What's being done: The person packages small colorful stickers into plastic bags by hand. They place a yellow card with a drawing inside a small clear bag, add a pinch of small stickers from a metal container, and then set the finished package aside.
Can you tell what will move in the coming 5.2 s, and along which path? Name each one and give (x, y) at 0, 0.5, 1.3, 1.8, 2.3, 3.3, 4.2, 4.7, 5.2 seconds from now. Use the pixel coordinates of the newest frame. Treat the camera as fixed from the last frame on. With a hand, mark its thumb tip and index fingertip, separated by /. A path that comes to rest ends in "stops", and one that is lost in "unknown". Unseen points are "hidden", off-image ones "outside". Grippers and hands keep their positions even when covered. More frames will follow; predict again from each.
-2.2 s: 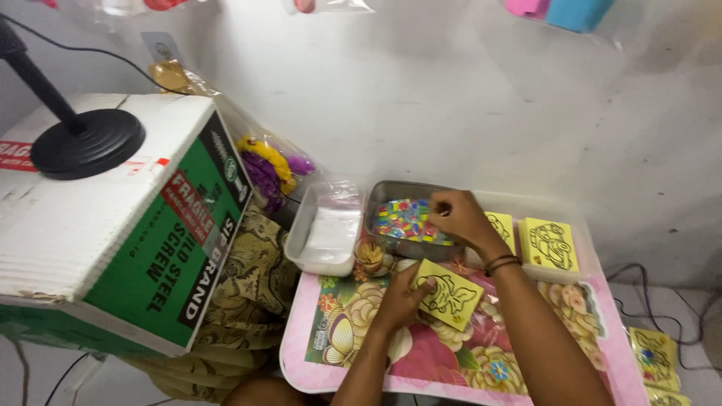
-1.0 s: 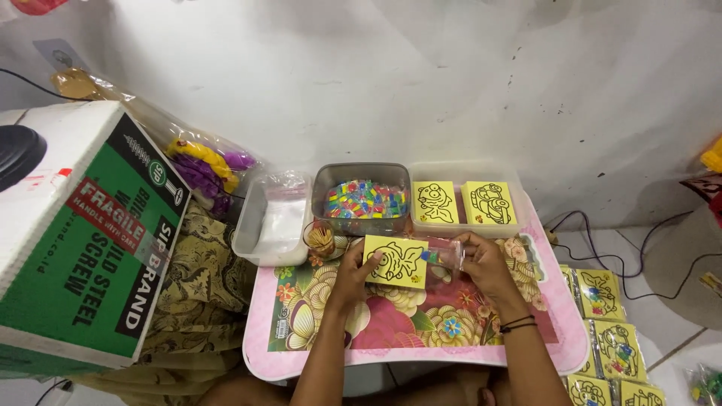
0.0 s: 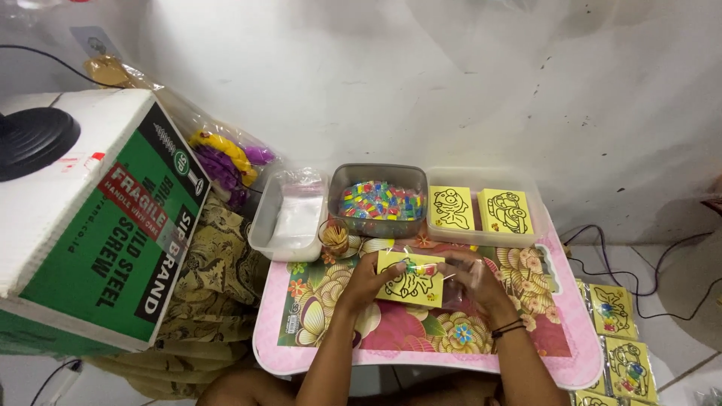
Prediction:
pinch of small colorful stickers: (420, 270) (411, 267) (406, 262) stops
right hand: (434, 267)/(434, 264) (421, 275)/(421, 264) (419, 261)/(425, 264) (425, 265)/(428, 266) stops

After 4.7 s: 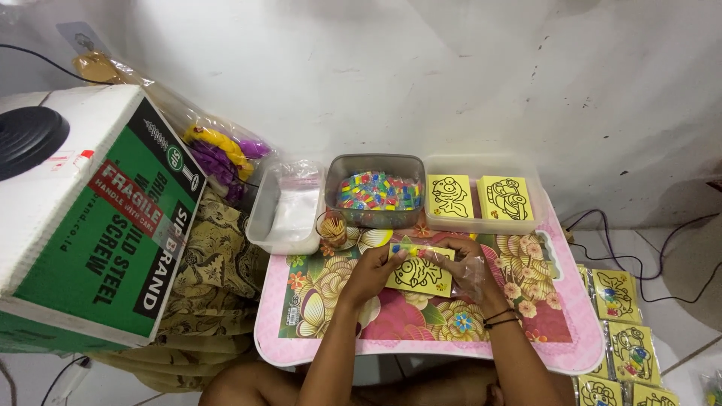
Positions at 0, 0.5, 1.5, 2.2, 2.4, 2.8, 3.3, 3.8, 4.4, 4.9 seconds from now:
yellow fish card in clear bag: (420, 270) (421, 270) (421, 271) (420, 271) (420, 271) (418, 269) (417, 266) (408, 251) (407, 251) (408, 261)
pinch of small colorful stickers: (407, 250) (407, 249) (408, 252) (408, 252) (408, 251) (406, 251) (403, 248) (392, 238) (390, 238) hidden
left hand: (402, 254)/(406, 263) (403, 254)/(406, 267) (402, 257)/(408, 264) (404, 257)/(408, 268) (403, 256)/(409, 264) (401, 256)/(406, 261) (400, 254)/(406, 257) (389, 243)/(397, 240) (388, 242)/(396, 246) (382, 246)/(392, 244)
right hand: (425, 257)/(429, 260) (424, 256)/(429, 259) (426, 258)/(434, 263) (419, 257)/(428, 261) (421, 260)/(429, 263) (423, 255)/(430, 258) (429, 255)/(433, 255) (497, 228)/(474, 235) (491, 231)/(479, 240) (366, 235)/(342, 213)

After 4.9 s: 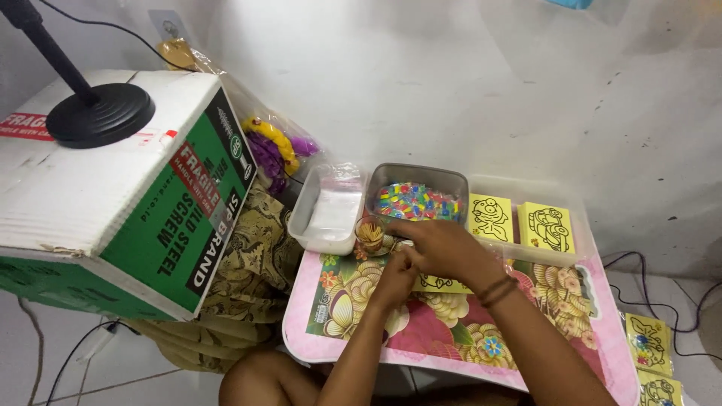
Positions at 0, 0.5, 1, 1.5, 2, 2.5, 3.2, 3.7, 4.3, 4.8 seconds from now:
yellow fish card in clear bag: (440, 279) (431, 277) (436, 277) (442, 271) (442, 270) (439, 269) (435, 264) stops
thin wooden stick: hidden hidden hidden (432, 240) (527, 272) (478, 265) hidden hidden hidden hidden
left hand: (416, 261)/(426, 260) (420, 259)/(410, 278) (424, 258)/(415, 273) (426, 259)/(432, 270) (424, 255)/(430, 267) (421, 256)/(424, 263) stops
right hand: (408, 247)/(387, 223) (392, 239)/(389, 238) (386, 235)/(383, 236) (438, 243)/(432, 238) (540, 276)/(540, 270) (480, 271)/(480, 261) (453, 271)/(453, 264) (484, 246)/(473, 267) (464, 264)/(466, 263) (454, 276)/(450, 270)

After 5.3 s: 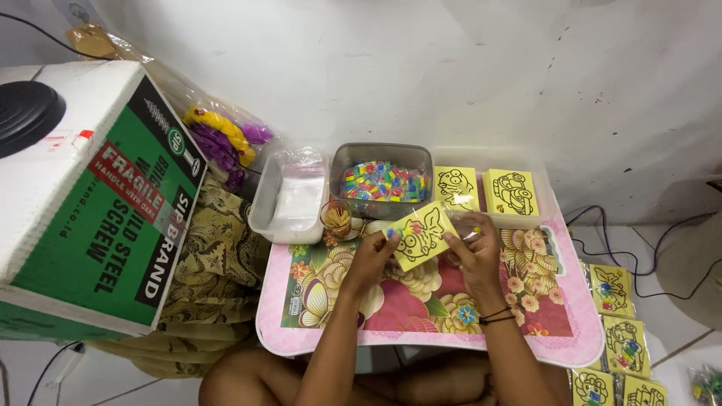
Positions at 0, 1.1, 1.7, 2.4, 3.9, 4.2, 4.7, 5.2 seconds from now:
yellow fish card in clear bag: (421, 236) (420, 263) (415, 271) (417, 268) (421, 268) (422, 267) (415, 269) (429, 272)
pinch of small colorful stickers: (406, 230) (419, 279) (415, 287) (416, 284) (420, 284) (421, 283) (411, 283) (431, 288)
left hand: (399, 236)/(404, 244) (396, 231)/(398, 226) (395, 235)/(394, 221) (390, 235)/(392, 231) (391, 237)/(392, 234) (393, 241)/(403, 235) (391, 241)/(401, 232) (405, 244)/(406, 246)
right hand: (446, 238)/(463, 217) (439, 238)/(453, 206) (435, 242)/(449, 209) (435, 244)/(444, 222) (440, 239)/(446, 255) (440, 238)/(451, 259) (441, 241)/(449, 225) (446, 235)/(452, 223)

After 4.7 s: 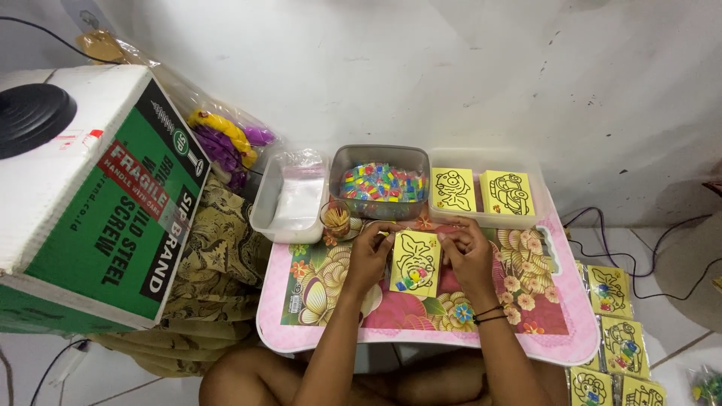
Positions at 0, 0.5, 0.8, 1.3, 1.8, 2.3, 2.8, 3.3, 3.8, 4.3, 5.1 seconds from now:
yellow fish card in clear bag: (415, 264) (429, 267) (424, 265) (421, 264) (420, 265) (423, 262) (422, 259) (424, 255) (424, 249) (430, 238) (424, 245)
pinch of small colorful stickers: (412, 277) (432, 282) (425, 281) (422, 280) (419, 281) (422, 279) (421, 275) (424, 272) (425, 265) (429, 251) (423, 260)
left hand: (392, 237)/(401, 227) (405, 239)/(407, 241) (404, 235)/(403, 248) (388, 226)/(393, 244) (397, 235)/(397, 226) (403, 238)/(403, 239) (396, 232)/(402, 231) (399, 232)/(401, 246) stops
right hand: (441, 236)/(449, 221) (446, 231)/(453, 219) (452, 229)/(445, 226) (441, 235)/(439, 243) (449, 229)/(438, 237) (444, 233)/(438, 234) (438, 236)/(439, 233) (448, 231)/(442, 230) (444, 241)/(443, 221) (454, 231)/(456, 213) (447, 236)/(446, 226)

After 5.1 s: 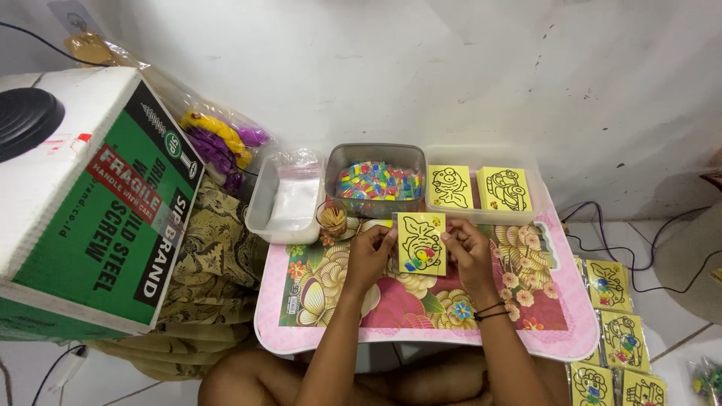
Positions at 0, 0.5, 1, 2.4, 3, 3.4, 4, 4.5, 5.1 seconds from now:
yellow fish card in clear bag: (422, 244) (430, 238) (430, 240) (430, 234) (424, 243) (423, 237) (430, 238) (461, 238) (579, 277)
pinch of small colorful stickers: (421, 258) (427, 253) (428, 256) (429, 249) (427, 258) (421, 251) (432, 253) (460, 253) (579, 294)
left hand: (395, 233)/(400, 241) (383, 226)/(398, 239) (391, 232)/(393, 217) (390, 233)/(389, 217) (395, 233)/(395, 231) (397, 233)/(392, 223) (399, 241)/(390, 221) (398, 239)/(394, 223) (404, 239)/(403, 226)
right hand: (445, 234)/(443, 225) (453, 227)/(449, 231) (452, 227)/(449, 233) (451, 236)/(464, 205) (442, 239)/(453, 210) (442, 233)/(450, 216) (450, 233)/(457, 219) (482, 234)/(482, 228) (607, 273)/(606, 266)

